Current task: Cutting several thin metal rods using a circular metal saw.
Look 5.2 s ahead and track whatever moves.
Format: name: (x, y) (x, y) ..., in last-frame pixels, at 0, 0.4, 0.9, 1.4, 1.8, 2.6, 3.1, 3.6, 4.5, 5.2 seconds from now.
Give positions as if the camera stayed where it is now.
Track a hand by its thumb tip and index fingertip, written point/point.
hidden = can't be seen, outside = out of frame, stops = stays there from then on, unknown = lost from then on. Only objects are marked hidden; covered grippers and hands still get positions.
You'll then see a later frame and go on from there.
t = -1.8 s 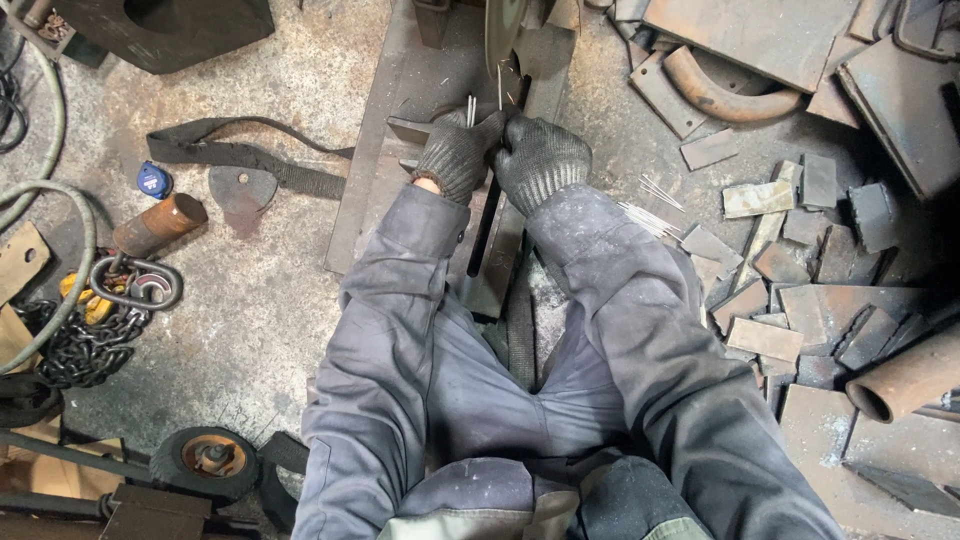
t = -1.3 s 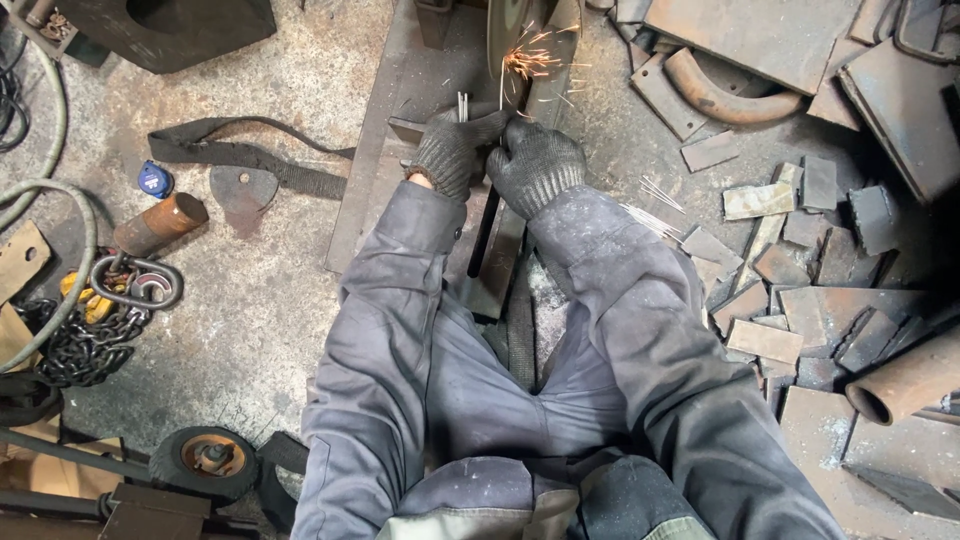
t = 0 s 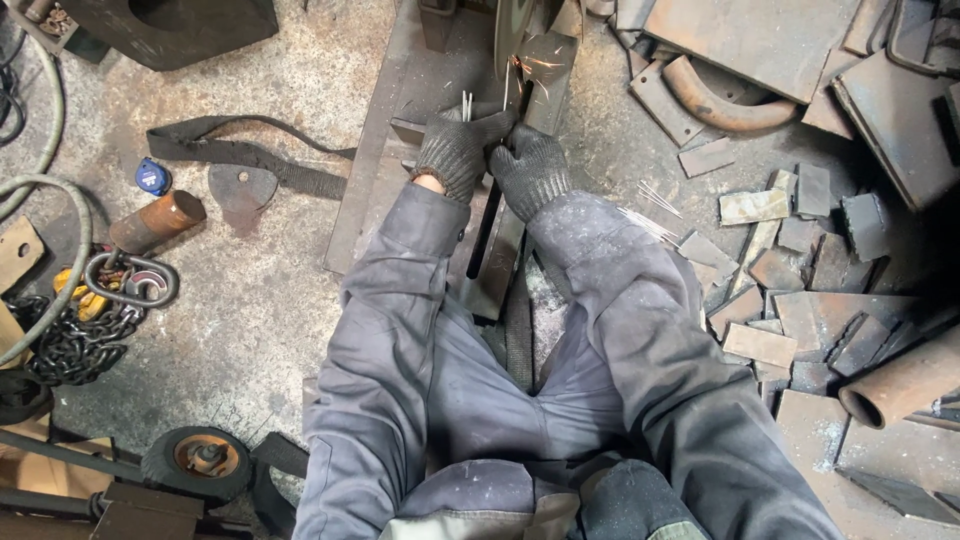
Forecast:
bundle of thin metal rods: (466, 106) (459, 106) (449, 107) (459, 128) (452, 133) (455, 130) (476, 109) (465, 106) (471, 108) (463, 104)
thin metal rod: (507, 87) (503, 87) (497, 88) (506, 107) (492, 113) (494, 118) (508, 91) (510, 91) (506, 94) (506, 86)
left hand: (508, 120)/(501, 108) (505, 117)/(502, 114) (502, 123)/(495, 115) (510, 138)/(503, 122) (497, 141)/(497, 129) (481, 138)/(478, 153) (514, 121)/(512, 116) (509, 111)/(516, 115) (508, 117)/(515, 115) (505, 114)/(507, 110)
right hand: (495, 150)/(501, 163) (502, 153)/(494, 159) (491, 153)/(492, 165) (501, 169)/(511, 187) (498, 182)/(508, 170) (509, 162)/(506, 150) (507, 145)/(506, 156) (504, 147)/(510, 147) stops

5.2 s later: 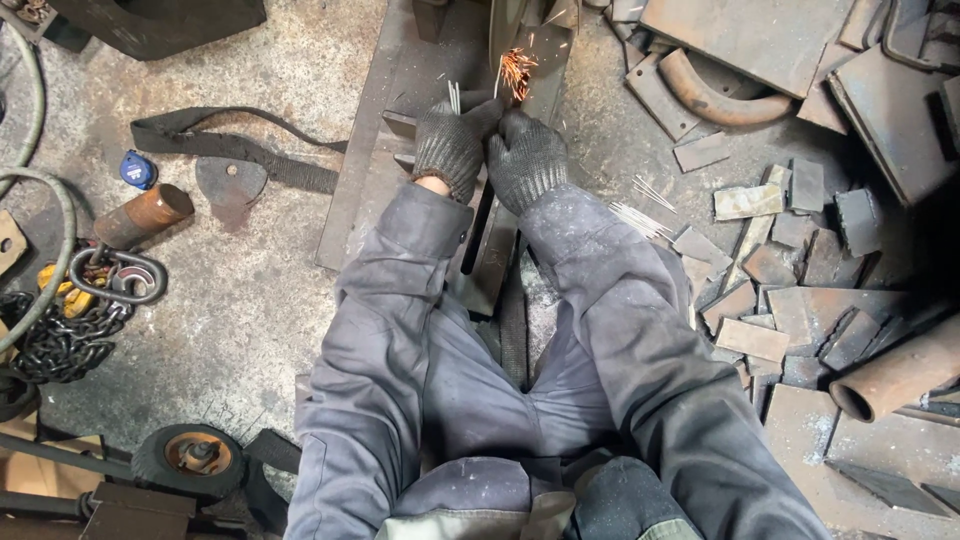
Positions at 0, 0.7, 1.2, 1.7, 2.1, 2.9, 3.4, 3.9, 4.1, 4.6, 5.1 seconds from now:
left hand: (497, 108)/(499, 104) (498, 107)/(506, 105) (506, 107)/(502, 112) (496, 114)/(500, 113) (502, 108)/(505, 122) (499, 108)/(501, 105) (500, 106)/(507, 110) (500, 106)/(501, 101) (499, 105)/(497, 101) (493, 109)/(495, 101) (491, 109)/(498, 114)

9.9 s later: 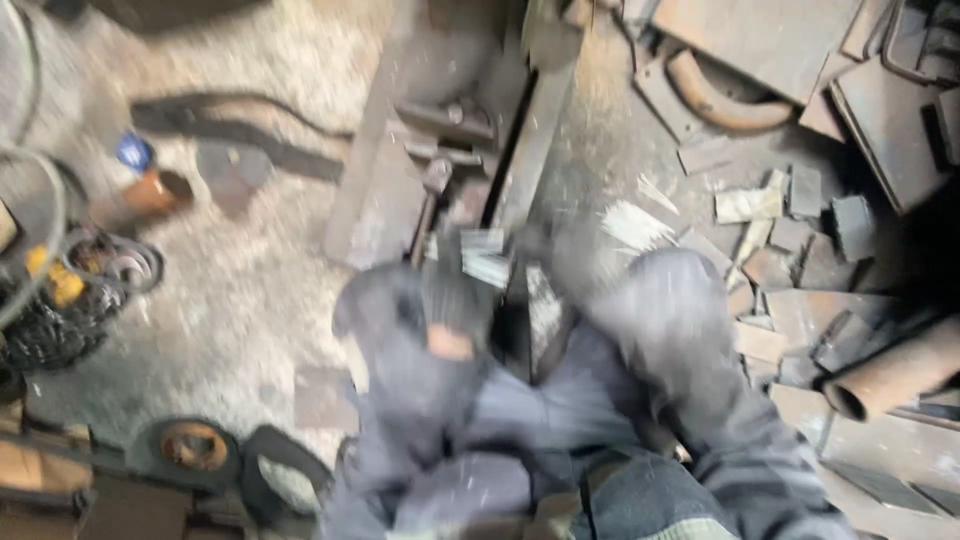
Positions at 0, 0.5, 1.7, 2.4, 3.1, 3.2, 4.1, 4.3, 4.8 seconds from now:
bundle of thin metal rods: hidden (473, 285) (403, 247) (429, 231) (456, 214) (459, 212) (489, 162) stops
thin metal rod: hidden (486, 271) (497, 313) (503, 200) hidden hidden (525, 141) stops
left hand: (451, 226)/(437, 212) (458, 203)/(476, 205) (392, 239)/(418, 248) (465, 240)/(457, 254) (500, 220)/(508, 227) (488, 205)/(489, 218) (528, 169)/(523, 167) stops
right hand: (516, 229)/(526, 224) (506, 294)/(500, 265) (515, 322)/(509, 308) (498, 244)/(500, 250) (524, 226)/(523, 218) (522, 207)/(524, 206) (510, 196)/(515, 207) (510, 200)/(518, 212) (514, 197)/(518, 202)

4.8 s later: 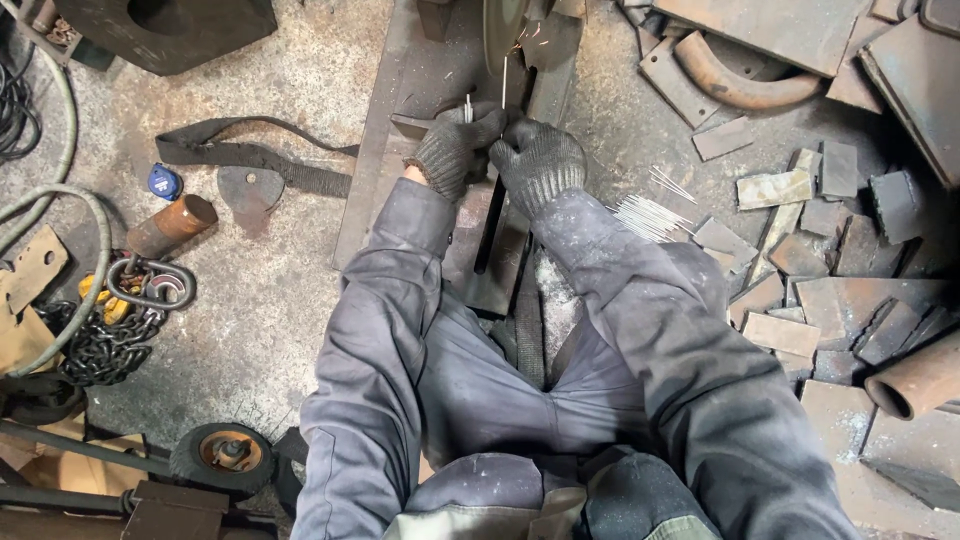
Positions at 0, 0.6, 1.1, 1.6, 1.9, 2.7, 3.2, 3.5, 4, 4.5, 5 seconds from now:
bundle of thin metal rods: (468, 111) (453, 110) (462, 110) (464, 106) (455, 107) (470, 111) (456, 108) (448, 111) (461, 111) (464, 109) (454, 110)

